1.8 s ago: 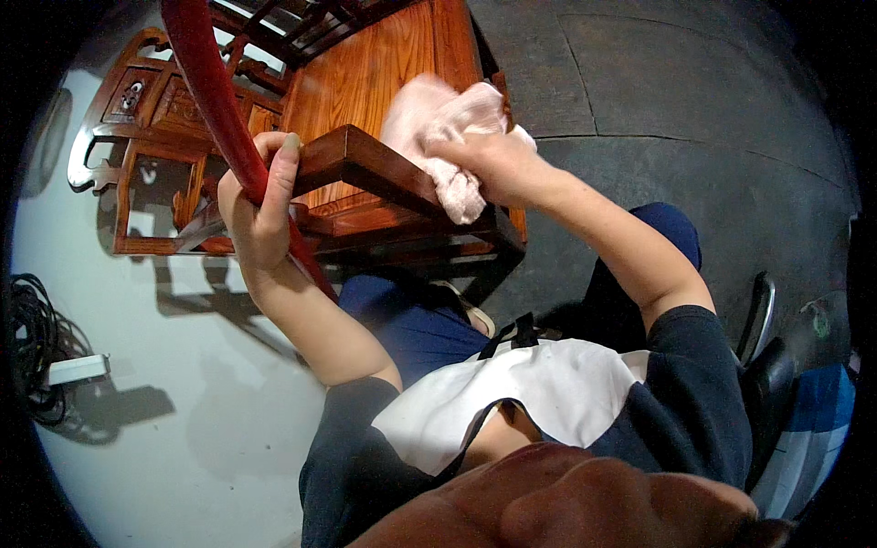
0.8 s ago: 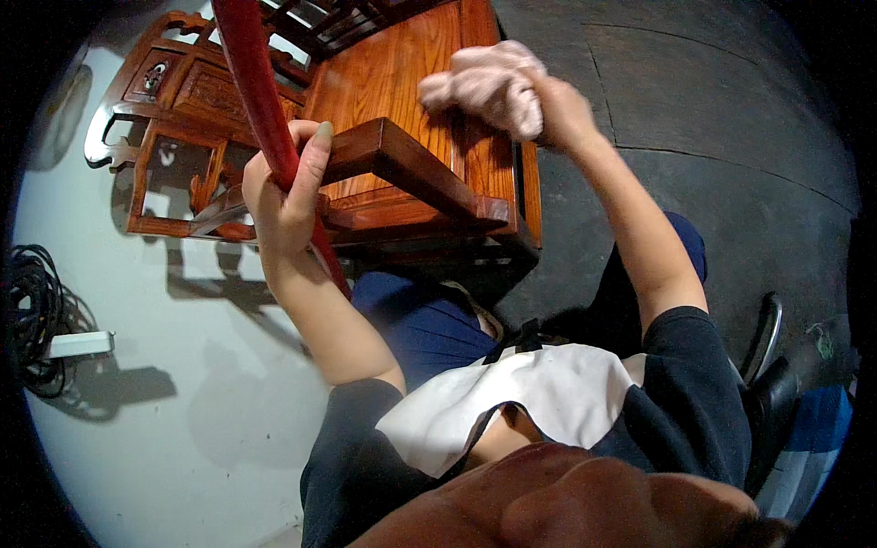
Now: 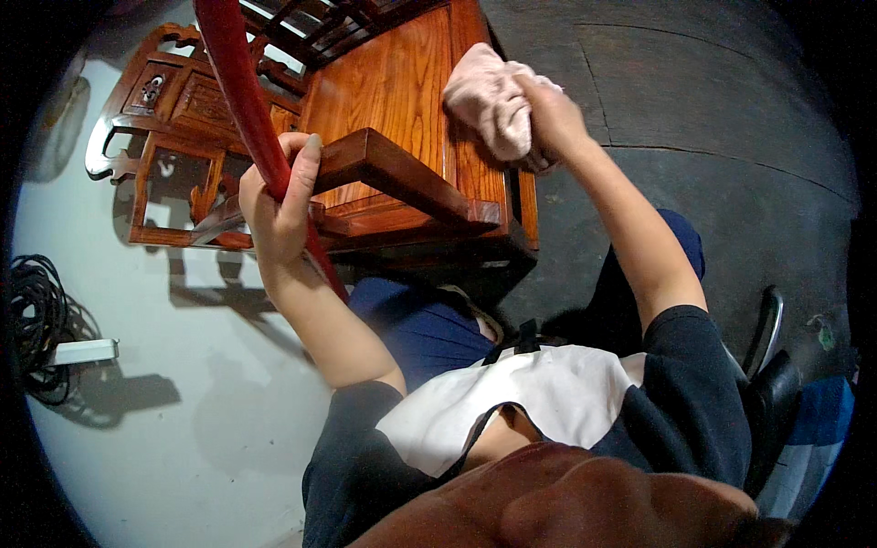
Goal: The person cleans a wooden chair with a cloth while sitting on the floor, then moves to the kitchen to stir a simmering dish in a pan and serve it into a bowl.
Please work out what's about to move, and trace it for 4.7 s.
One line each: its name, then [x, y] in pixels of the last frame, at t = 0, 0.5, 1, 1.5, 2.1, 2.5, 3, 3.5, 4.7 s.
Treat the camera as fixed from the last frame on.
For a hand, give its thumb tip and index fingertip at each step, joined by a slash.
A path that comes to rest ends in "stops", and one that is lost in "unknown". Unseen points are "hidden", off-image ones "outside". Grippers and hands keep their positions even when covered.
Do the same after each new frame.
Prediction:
pink cleaning cloth: [493, 103] [482, 112] [511, 107] [530, 201] [536, 264] [542, 168] [547, 240] [539, 192] [541, 234]
right hand: [522, 99]/[517, 80] [496, 113]/[481, 92] [508, 109]/[514, 91] [520, 222]/[506, 194] [527, 265]/[528, 259] [538, 163]/[525, 142] [536, 222]/[531, 214] [527, 164]/[514, 156] [529, 207]/[518, 200]

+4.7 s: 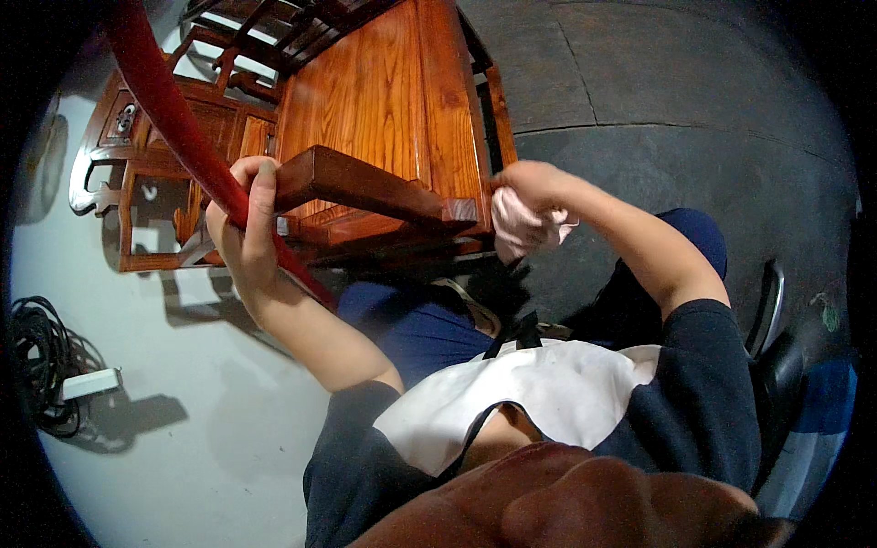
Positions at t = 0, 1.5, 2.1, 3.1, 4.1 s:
pink cleaning cloth: [526, 223] [516, 193] [502, 188] [501, 165] [480, 74]
right hand: [511, 197]/[500, 190] [492, 170]/[483, 163] [496, 182]/[480, 167] [494, 152]/[482, 140] [475, 89]/[474, 55]

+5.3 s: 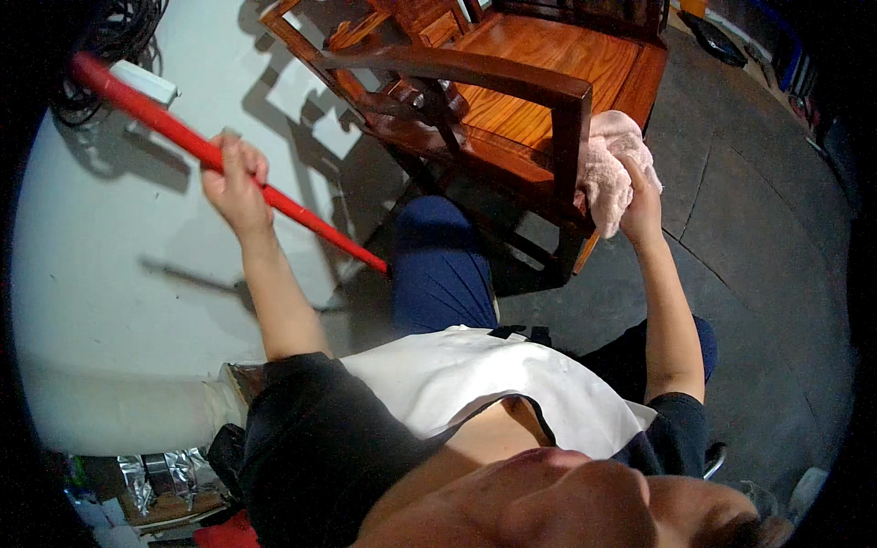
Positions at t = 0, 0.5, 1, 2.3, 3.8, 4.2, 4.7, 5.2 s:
pink cleaning cloth: [611, 164] [622, 210] [631, 239] [590, 282] [775, 398] [777, 406] [826, 377] [833, 385]
red long-handled broom: [240, 174] [365, 87] [394, 61] [334, 39] [441, 101] [535, 88] [672, 53] [773, 66]
left hand: [229, 134]/[236, 138] [389, 36]/[393, 33] [412, 37]/[420, 23] [390, 70]/[392, 73] [511, 111]/[497, 109] [574, 110]/[560, 115] [698, 107]/[686, 110] [794, 115]/[785, 116]
right hand: [609, 185]/[615, 155] [632, 203]/[641, 191] [638, 229]/[644, 208] [599, 301]/[596, 284] [773, 380]/[776, 375] [771, 433]/[777, 424] [825, 395]/[818, 402] [832, 397]/[831, 403]

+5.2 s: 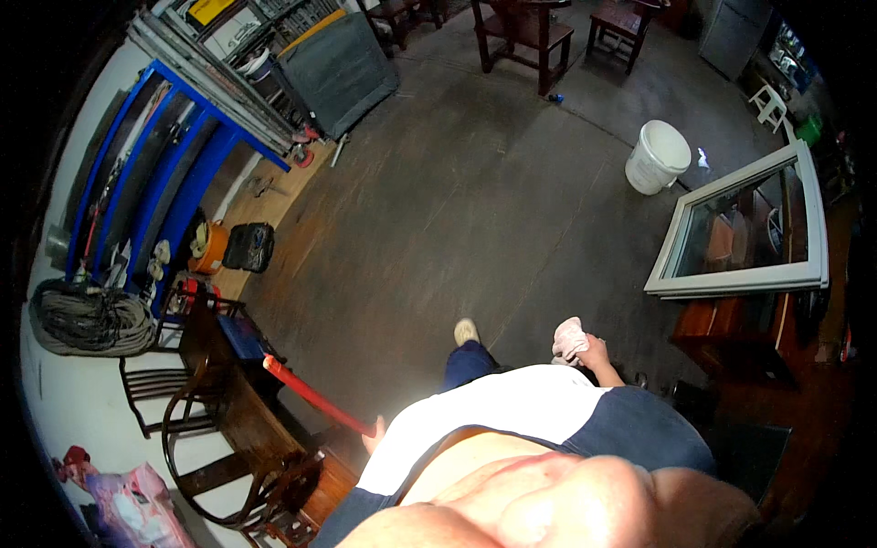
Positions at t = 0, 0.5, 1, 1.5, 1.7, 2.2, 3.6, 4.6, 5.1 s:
pink cleaning cloth: [569, 341] [580, 283] [584, 215] [595, 155] [601, 152] [633, 141] [692, 64] [740, 56] [758, 73]
red long-handled broom: [343, 415] [355, 199] [396, 100] [453, 26] outside outside outside [745, 6] [775, 44]
left hand: [382, 419]/[384, 423] [380, 247]/[377, 258] [402, 140]/[401, 146] [451, 43]/[451, 53] [482, 18]/[477, 26] outside/[558, 1] [669, 2]/[667, 5] [739, 44]/[740, 50] [755, 72]/[758, 70]
right hand: [576, 350]/[582, 339] [585, 295]/[592, 294] [588, 221]/[592, 225] [600, 160]/[607, 163] [602, 161]/[609, 162] [632, 148]/[637, 147] [692, 63]/[696, 64] [744, 56]/[738, 57] [757, 70]/[759, 72]

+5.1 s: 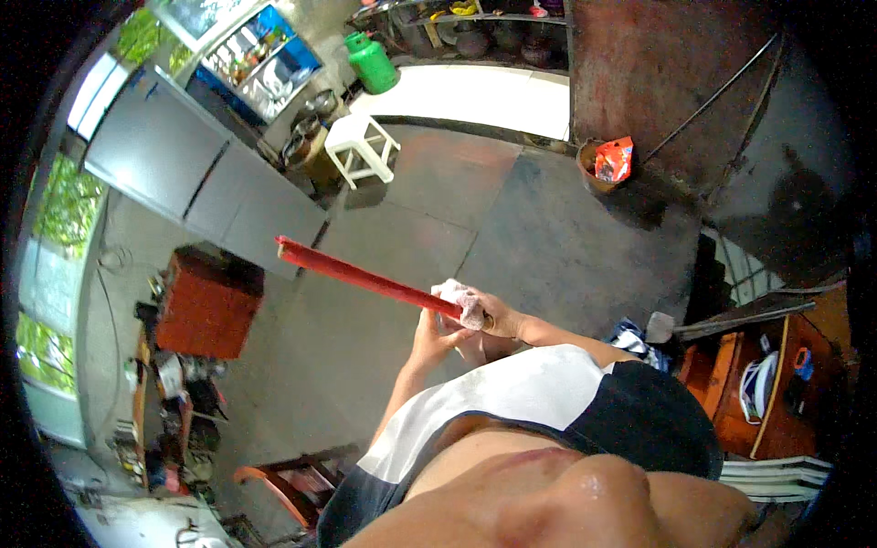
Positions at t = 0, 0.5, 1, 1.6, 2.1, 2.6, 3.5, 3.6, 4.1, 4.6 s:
pink cleaning cloth: [463, 310] [434, 201] [454, 112] [469, 62] [449, 49] [450, 24] [430, 6] [428, 5] [418, 3] outside
red long-handled broom: [432, 301] [488, 87] [489, 7] [596, 51] [607, 66] outside hidden hidden hidden hidden
left hand: [471, 334]/[438, 290] [410, 190]/[410, 190] [434, 109]/[433, 109] [457, 59]/[454, 60] [441, 50]/[439, 52] [443, 23]/[445, 25] [423, 4]/[424, 8] [422, 3]/[422, 8] [413, 2]/[413, 5] outside
right hand: [460, 320]/[452, 297] [501, 212]/[493, 225] [559, 97]/[558, 109] [628, 96]/[637, 113] [628, 104]/[640, 118] [529, 58]/[530, 66] outside outside outside outside

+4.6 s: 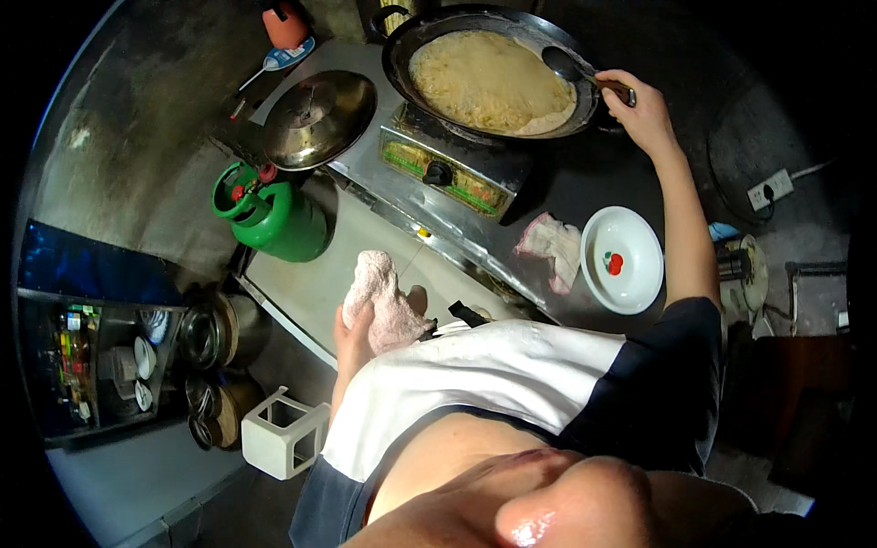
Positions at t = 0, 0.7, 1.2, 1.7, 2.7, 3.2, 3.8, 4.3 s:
pink cleaning cloth: [382, 301] [399, 257] [402, 244] [402, 244] [400, 253] [407, 250] stops
metal ladle: [589, 77] [555, 94] [545, 93] [565, 45] [520, 80] [568, 53] [573, 111] [556, 112]
left hand: [369, 306]/[364, 294] [386, 260]/[380, 253] [392, 244]/[389, 237] [391, 245]/[387, 240] [388, 254]/[384, 248] [395, 252]/[391, 246] stops
right hand: [608, 91]/[603, 75] [613, 85]/[593, 86] [632, 99]/[613, 96] [596, 72]/[590, 56] [599, 82]/[577, 78] [614, 83]/[607, 68] [636, 115]/[620, 115] [641, 128]/[623, 123]

